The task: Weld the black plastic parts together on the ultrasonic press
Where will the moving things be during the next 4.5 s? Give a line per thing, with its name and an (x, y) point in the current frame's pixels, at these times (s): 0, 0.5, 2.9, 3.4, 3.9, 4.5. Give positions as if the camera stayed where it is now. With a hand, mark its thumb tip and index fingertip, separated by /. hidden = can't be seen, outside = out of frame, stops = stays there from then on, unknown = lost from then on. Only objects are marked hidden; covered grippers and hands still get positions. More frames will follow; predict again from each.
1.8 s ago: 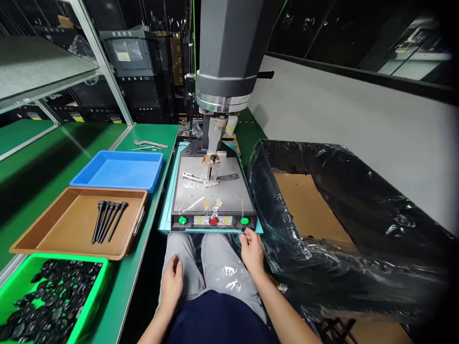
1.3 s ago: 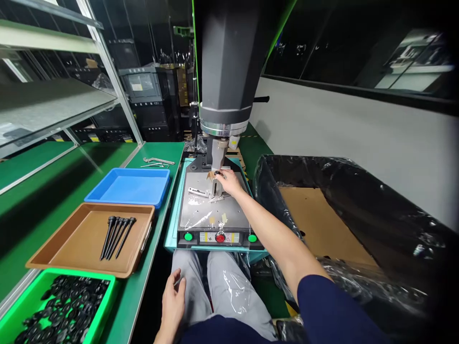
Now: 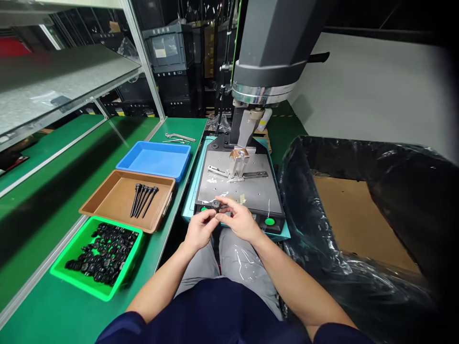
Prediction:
black plastic stem: (216, 206) (212, 217) (136, 198) stops
black plastic stem: hidden hidden hidden (234, 226) (235, 225) (244, 236)
black round cap: hidden hidden (210, 224) (229, 215) (231, 216) (240, 211)
left hand: (221, 218)/(222, 218) (215, 221)/(214, 221) (208, 223)/(209, 220) (229, 215)/(228, 211) (229, 215)/(228, 214) (240, 215)/(240, 208)

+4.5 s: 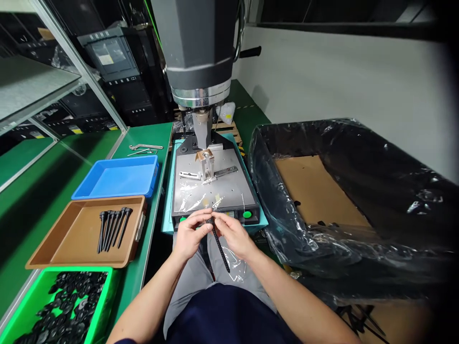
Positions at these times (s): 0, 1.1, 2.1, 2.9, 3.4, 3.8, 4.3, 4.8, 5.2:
clear plastic film: (217, 234) (217, 234) (217, 234) (217, 234) (213, 231) (212, 222) (213, 197) (210, 183) (205, 179)
black plastic stem: (219, 245) (206, 164) stops
black round cap: (211, 220) (206, 153) hidden (205, 154) stops
left hand: (210, 225)/(210, 216) (201, 228)/(203, 225) (195, 230)/(197, 228) (165, 246)/(166, 243) (180, 195)/(173, 192) (174, 196)/(174, 198) (204, 183)/(204, 168) (194, 165)/(191, 172) (191, 160)/(188, 165)
right hand: (215, 220)/(207, 217) (204, 155)/(206, 151) (202, 155)/(204, 153) (255, 224)/(256, 221) (233, 187)/(236, 187) (229, 181)/(234, 179) (217, 172)/(217, 170) (223, 157)/(229, 158) (214, 153)/(218, 159)

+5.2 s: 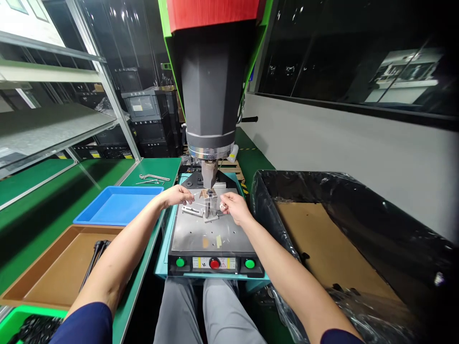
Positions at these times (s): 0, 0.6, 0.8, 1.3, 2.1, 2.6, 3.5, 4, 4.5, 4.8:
clear plastic film: (208, 218) (208, 207) (209, 204) (208, 200) (205, 203) (209, 209) (209, 209) (209, 209) (209, 209) (210, 214)
left hand: (197, 198)/(194, 202) (199, 180)/(194, 184) (199, 179)/(193, 182) (196, 179)/(191, 183) (196, 183)/(192, 184) (174, 208)/(173, 203) (179, 264)/(172, 250) (179, 261)/(171, 249) unknown
right hand: (218, 194)/(222, 199) (218, 179)/(221, 181) (219, 176)/(220, 179) (218, 176)/(217, 179) (217, 178)/(218, 183) (248, 212)/(248, 211) (250, 266)/(260, 252) (251, 264)/(262, 253) (236, 224)/(243, 215) (237, 231)/(240, 233)

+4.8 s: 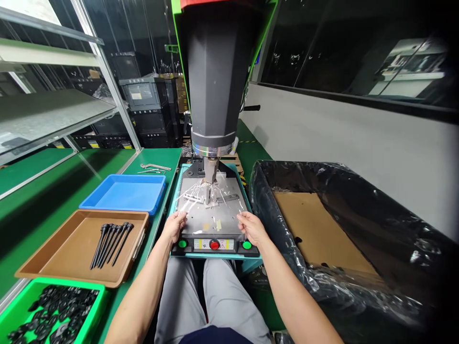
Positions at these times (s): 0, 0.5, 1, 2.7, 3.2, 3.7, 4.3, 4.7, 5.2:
clear plastic film: (211, 201) (209, 215) (210, 270) (205, 243) stops
black plastic stem: hidden hidden hidden hidden (323, 290) (206, 260) (200, 255) (202, 250) (203, 249)
black round cap: hidden hidden hidden hidden (184, 256) (190, 250) (193, 245) (196, 244) (197, 242)
left hand: (187, 212)/(185, 213) (176, 231)/(176, 227) (179, 272)/(176, 258) (60, 316)/(56, 315) (184, 258)/(184, 250) (189, 253)/(189, 246) (190, 244)/(194, 236) (193, 239)/(196, 235) (196, 237)/(196, 237)
right hand: (236, 215)/(239, 217) (239, 247)/(242, 250) (242, 302)/(245, 308) unknown

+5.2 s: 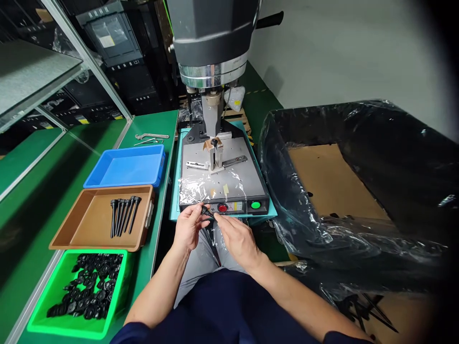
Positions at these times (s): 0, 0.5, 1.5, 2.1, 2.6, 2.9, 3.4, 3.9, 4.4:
black plastic stem: (214, 151) (214, 151) (213, 154) (207, 193) (182, 204) (117, 206) (118, 223) (109, 223) (109, 223)
black plastic stem: (211, 216) (209, 218) (193, 237) (200, 205) (179, 215) (105, 209) (144, 208) (185, 206) (224, 164)
black round cap: (214, 141) (214, 141) (214, 143) (206, 192) (179, 200) (107, 191) hidden hidden hidden
black round cap: (204, 210) (203, 211) (187, 218) (185, 209) (175, 217) (100, 208) (135, 199) (172, 190) (224, 153)
left hand: (202, 206)/(202, 205) (200, 206)/(204, 205) (183, 213)/(191, 209) (198, 208)/(194, 198) (188, 213)/(187, 211) (120, 205)/(117, 206) (128, 218)/(122, 214) (167, 186)/(176, 187) (200, 193)/(201, 186)
right hand: (222, 224)/(211, 214) (214, 228)/(207, 224) (212, 144)/(211, 144) (202, 200)/(203, 188) (187, 215)/(188, 195) (206, 209)/(204, 197) (215, 213)/(214, 205) (193, 214)/(189, 209) (219, 163)/(220, 163)

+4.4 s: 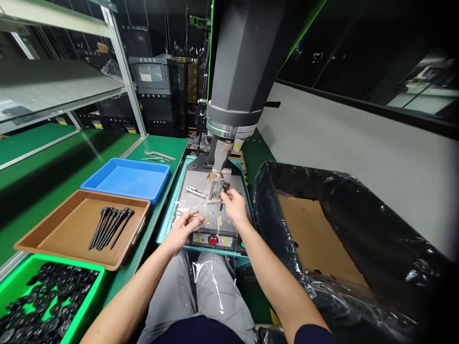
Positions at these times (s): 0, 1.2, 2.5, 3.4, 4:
clear plastic film: (208, 247) (208, 247) (205, 238) (208, 206) (212, 173)
black plastic stem: (224, 196) (216, 185) stops
black round cap: (226, 186) (218, 175) stops
left hand: (200, 218)/(200, 211) (188, 250)/(191, 243) (176, 214)/(173, 213) (177, 182)/(174, 185) (185, 147)/(184, 147)
right hand: (221, 194)/(220, 194) (219, 178)/(217, 177) (229, 211)/(233, 210) (232, 183)/(235, 183) (233, 152)/(236, 156)

